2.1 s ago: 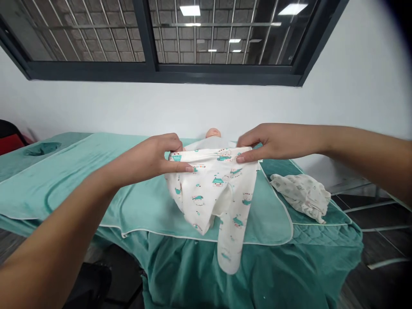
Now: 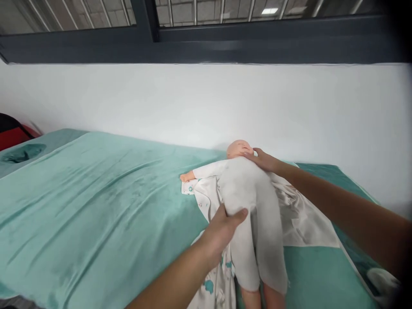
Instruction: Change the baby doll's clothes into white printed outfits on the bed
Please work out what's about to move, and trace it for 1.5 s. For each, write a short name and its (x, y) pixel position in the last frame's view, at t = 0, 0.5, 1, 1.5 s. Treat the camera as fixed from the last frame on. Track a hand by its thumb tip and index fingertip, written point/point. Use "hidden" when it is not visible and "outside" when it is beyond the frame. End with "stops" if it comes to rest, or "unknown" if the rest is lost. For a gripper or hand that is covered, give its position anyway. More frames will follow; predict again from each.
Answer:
white baby pants with teal print: (216, 283) (216, 283) (216, 283) (209, 290)
baby doll with white cloth body: (247, 191) (164, 167) (143, 170) (143, 180)
white baby top with teal print: (296, 216) (296, 216) (296, 216) (256, 210)
left hand: (247, 206)/(241, 200) (159, 173)/(166, 179) (130, 176)/(142, 184) (212, 287)/(204, 268)
right hand: (244, 152)/(252, 149) (189, 140)/(203, 138) (173, 145)/(182, 145) (247, 184)/(251, 183)

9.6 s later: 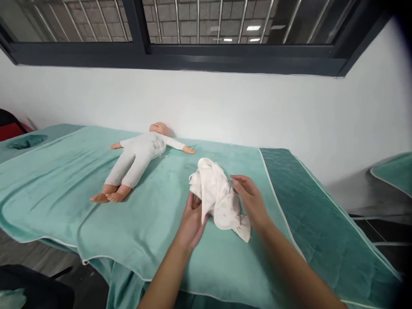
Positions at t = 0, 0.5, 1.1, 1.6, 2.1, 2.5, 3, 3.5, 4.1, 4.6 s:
cream baby top with pale green print: (217, 196) (218, 200) (228, 215) (232, 210) (231, 208) (233, 197) (229, 177) (229, 194) (223, 195) (224, 186)
cream baby pants with pale green print: hidden hidden hidden (319, 172) (324, 200) (328, 219) stops
left hand: (208, 201)/(199, 184) (213, 202)/(198, 182) (212, 203)/(209, 192) (207, 199)/(208, 190) (207, 196)/(207, 192) (244, 167)/(243, 167) (187, 154)/(190, 150) (198, 158)/(189, 157) (209, 171)/(206, 166) (215, 162)/(209, 155)
right hand: (233, 181)/(231, 177) (230, 191)/(229, 191) (238, 202)/(235, 189) (298, 185)/(305, 169) unknown

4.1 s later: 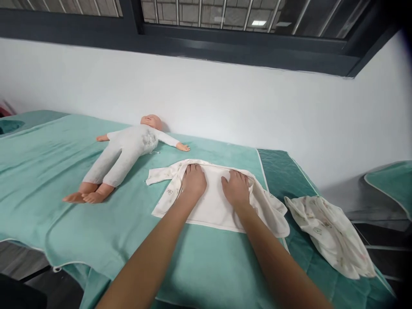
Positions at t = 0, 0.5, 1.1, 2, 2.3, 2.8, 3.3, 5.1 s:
cream baby top with pale green print: (216, 197) (218, 186) (216, 184) (208, 185) (206, 185) (210, 184) (215, 186) (160, 178)
left hand: (202, 173)/(200, 166) (210, 162)/(203, 154) (208, 161)/(201, 156) (185, 169)/(186, 162) (171, 173)/(165, 162) (160, 165)/(159, 157) (179, 193)/(179, 185) (101, 153)/(105, 150)
right hand: (226, 177)/(229, 171) (226, 167)/(233, 158) (223, 166)/(232, 158) (220, 170)/(219, 164) (219, 172)/(219, 164) (196, 163)/(193, 157) (207, 163)/(202, 160) (155, 128)/(168, 124)

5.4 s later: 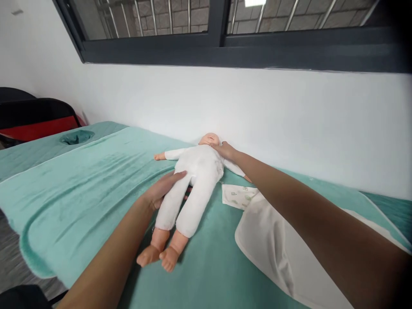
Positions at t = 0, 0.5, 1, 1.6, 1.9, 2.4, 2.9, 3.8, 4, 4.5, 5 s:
baby doll with white cloth body: (198, 167) (332, 215) (348, 234) (333, 242) (353, 251) (373, 259) (364, 254) (377, 253) (377, 253) (383, 252) (365, 244)
cream baby top with pale green print: (280, 245) (280, 245) (280, 245) (301, 261) (308, 253) (312, 254) (331, 265) (307, 248) (312, 250) (302, 246) (306, 247)
left hand: (189, 170)/(193, 174) (387, 254)/(332, 216) (381, 263)/(335, 235) (292, 220)/(284, 209) (275, 200)/(273, 205) (267, 198)/(264, 200) (285, 206)/(284, 210) (272, 209)/(264, 204) (274, 208)/(267, 204) (269, 209)/(262, 204) (280, 209)/(274, 212)
right hand: (210, 142)/(223, 143) (335, 161)/(340, 153) (348, 183)/(345, 176) (276, 197)/(275, 188) (291, 196)/(287, 185) (302, 208)/(297, 201) (296, 206)/(293, 198) (385, 203)/(370, 190) outside outside outside/(406, 232)

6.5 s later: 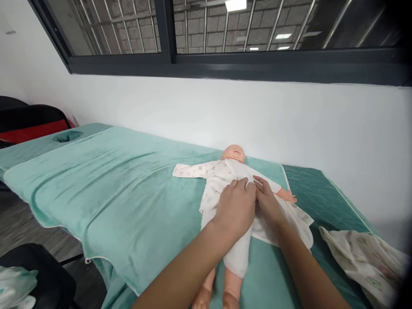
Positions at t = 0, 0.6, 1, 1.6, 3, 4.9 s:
baby doll with white cloth body: (233, 182) (235, 187) (235, 187) (235, 187) (226, 188) (229, 191)
cream baby top with pale green print: (218, 180) (220, 182) (220, 182) (224, 179) (271, 215) (270, 195)
left hand: (254, 196)/(256, 194) (225, 206)/(228, 209) (218, 211)/(226, 208) (229, 179)/(231, 180) (269, 178)/(274, 175) (260, 167)/(255, 168)
right hand: (251, 184)/(253, 177) (251, 182)/(253, 177) (251, 183)/(252, 176) (251, 183)/(253, 177) (274, 196)/(266, 192) (270, 187)/(265, 169)

